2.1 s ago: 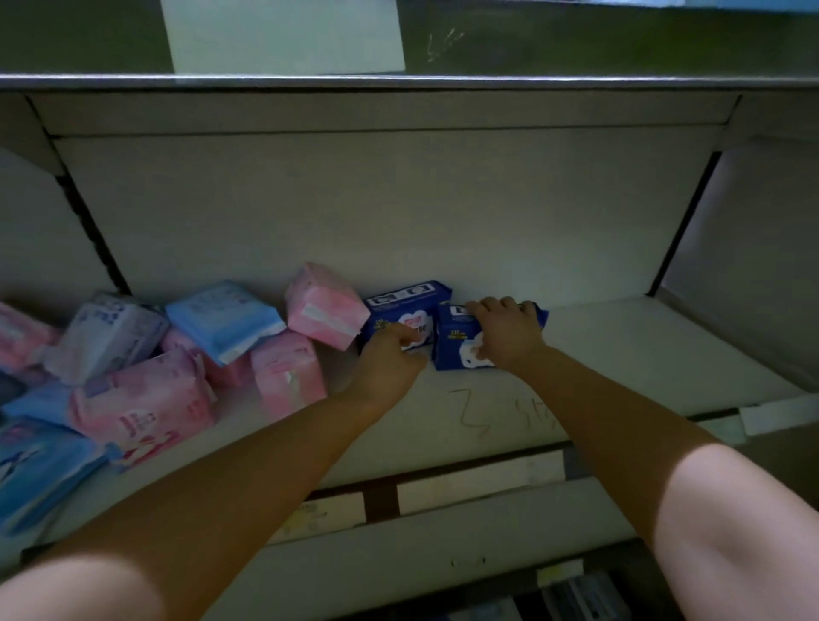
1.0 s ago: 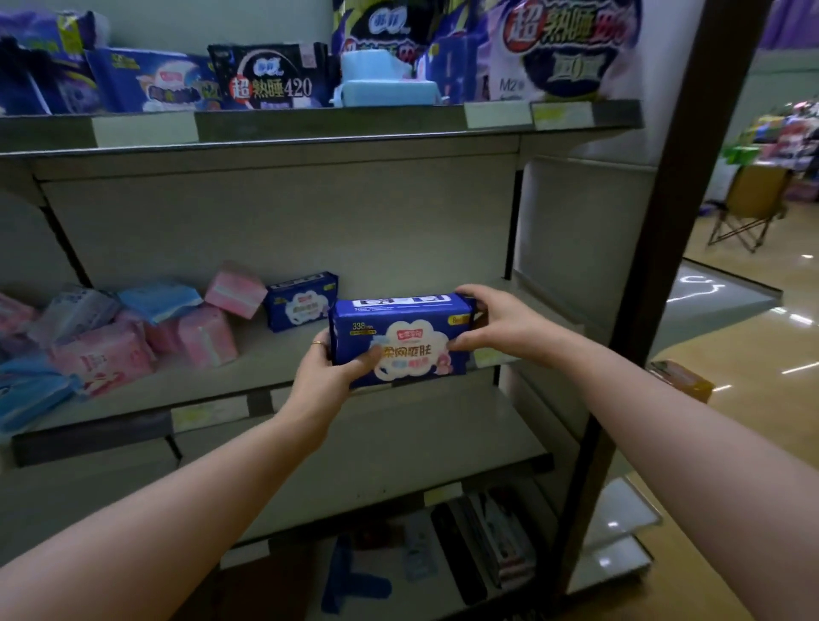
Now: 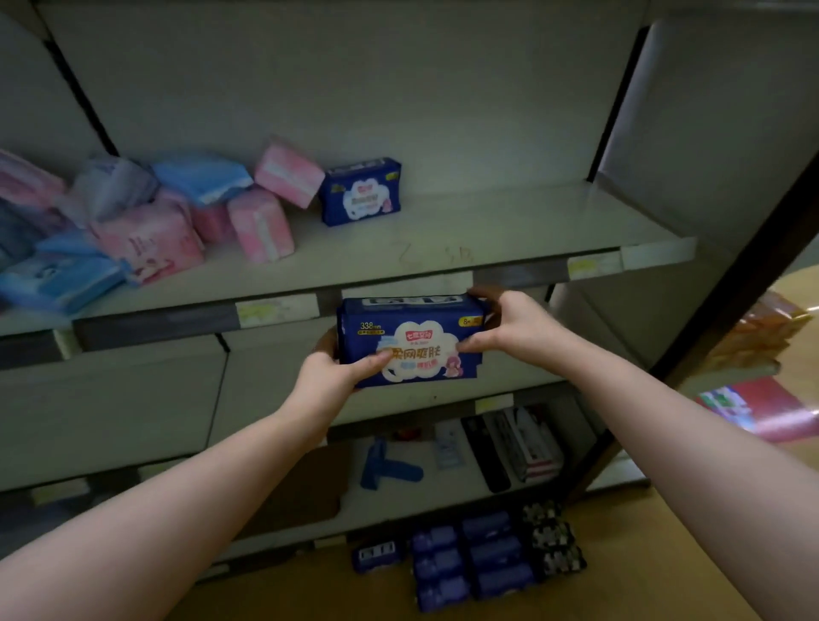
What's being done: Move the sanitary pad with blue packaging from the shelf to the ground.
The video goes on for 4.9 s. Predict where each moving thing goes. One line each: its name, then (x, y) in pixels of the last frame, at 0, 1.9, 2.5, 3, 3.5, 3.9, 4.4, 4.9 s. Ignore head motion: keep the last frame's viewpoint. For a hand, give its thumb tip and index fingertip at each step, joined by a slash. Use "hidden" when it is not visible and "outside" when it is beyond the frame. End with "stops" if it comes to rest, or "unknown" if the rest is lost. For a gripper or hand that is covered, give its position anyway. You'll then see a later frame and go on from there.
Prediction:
dark blue sanitary pad pack: (411, 341) (377, 585) (380, 583) (380, 587) (378, 581) stops
right hand: (454, 352)/(459, 300) (398, 588)/(395, 559) (401, 582)/(397, 559) (389, 576)/(393, 549) (381, 529)/(376, 521) (374, 520)/(370, 515) (390, 439)/(385, 438) (488, 350)/(479, 344)

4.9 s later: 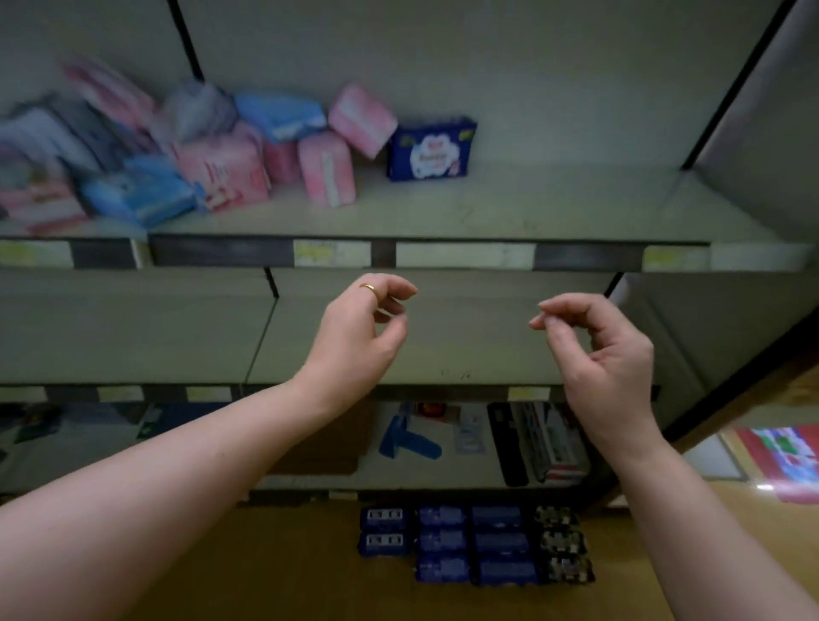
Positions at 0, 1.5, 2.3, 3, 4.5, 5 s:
dark blue sanitary pad pack: (431, 150) (431, 150) (420, 157) (449, 123) (564, 135) (509, 202)
left hand: (401, 313)/(415, 290) (431, 169)/(426, 153) (427, 207)/(415, 189) (427, 204)/(411, 185) (537, 140)/(523, 151) (484, 232)/(445, 215)
right hand: (548, 315)/(540, 307) (473, 143)/(462, 139) (429, 162)/(432, 117) (454, 125)/(464, 77) (619, 77)/(610, 64) (563, 164)/(560, 155)

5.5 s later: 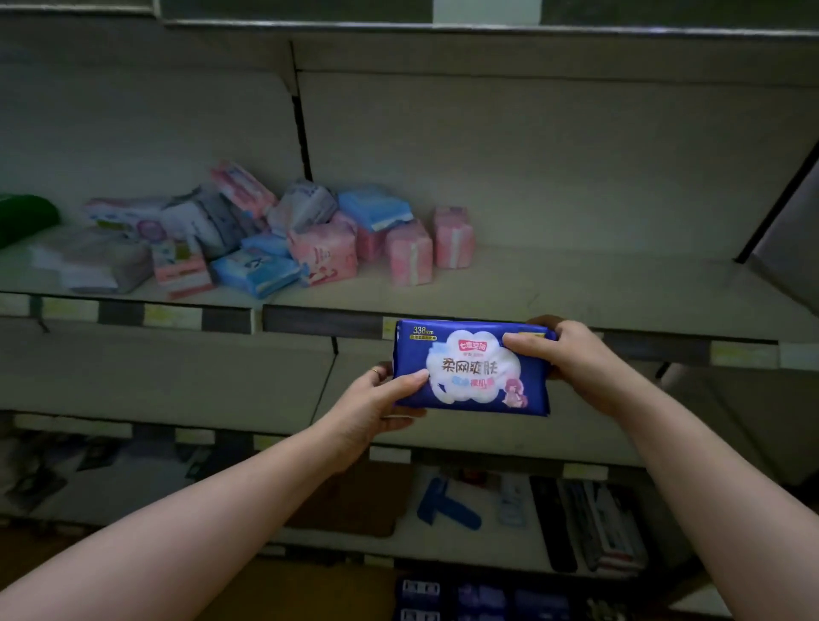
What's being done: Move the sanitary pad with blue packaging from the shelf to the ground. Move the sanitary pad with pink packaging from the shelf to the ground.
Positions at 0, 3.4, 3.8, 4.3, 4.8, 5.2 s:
dark blue sanitary pad pack: (471, 368) outside outside stops
left hand: (421, 382)/(419, 373) outside outside/(395, 616) (406, 591)/(407, 578) (415, 503)/(423, 496) (412, 401)/(422, 396)
right hand: (496, 344)/(501, 343) outside (423, 620)/(427, 611) (439, 574)/(436, 573) (460, 506)/(456, 500) (480, 404)/(474, 402)

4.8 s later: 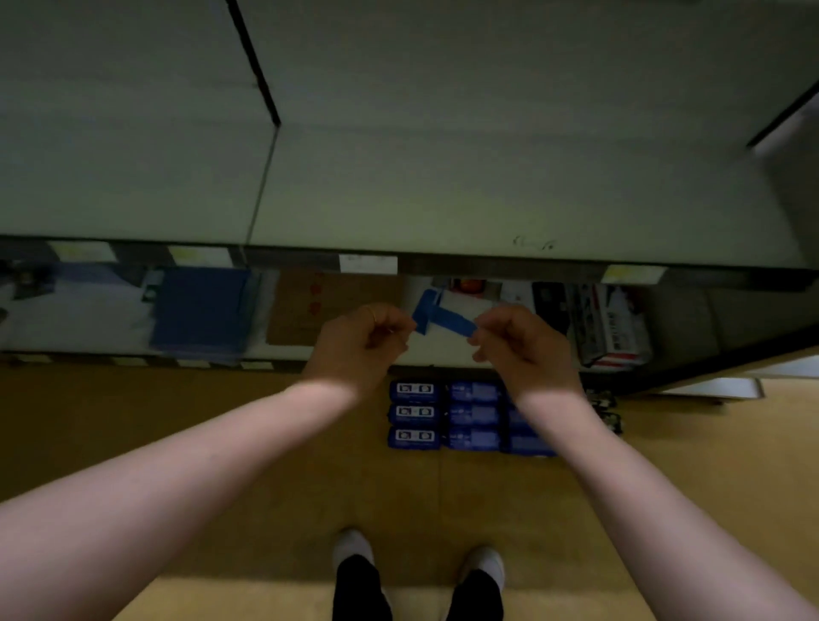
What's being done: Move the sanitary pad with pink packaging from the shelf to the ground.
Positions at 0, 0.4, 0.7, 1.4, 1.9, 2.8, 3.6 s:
left hand: (406, 331)/(419, 321) (379, 40)/outside unknown
right hand: (479, 331)/(475, 325) (657, 19)/outside unknown

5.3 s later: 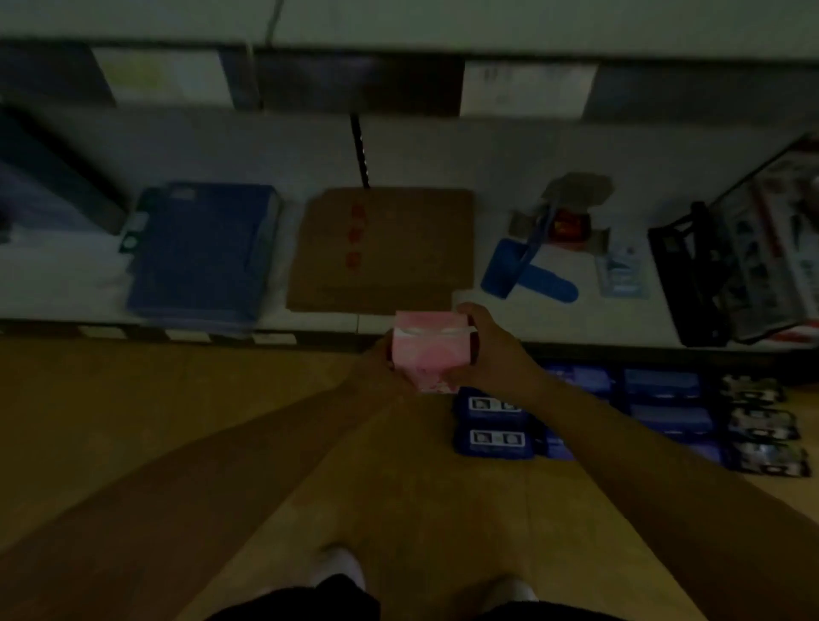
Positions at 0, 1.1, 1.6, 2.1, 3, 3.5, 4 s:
small pink sanitary pad pack: (431, 350) (427, 375) (425, 375) (430, 379) (452, 380) stops
right hand: (442, 378)/(455, 312) (432, 391)/(446, 353) (428, 395)/(443, 354) (441, 372)/(443, 351) (573, 297)/(573, 282) unknown

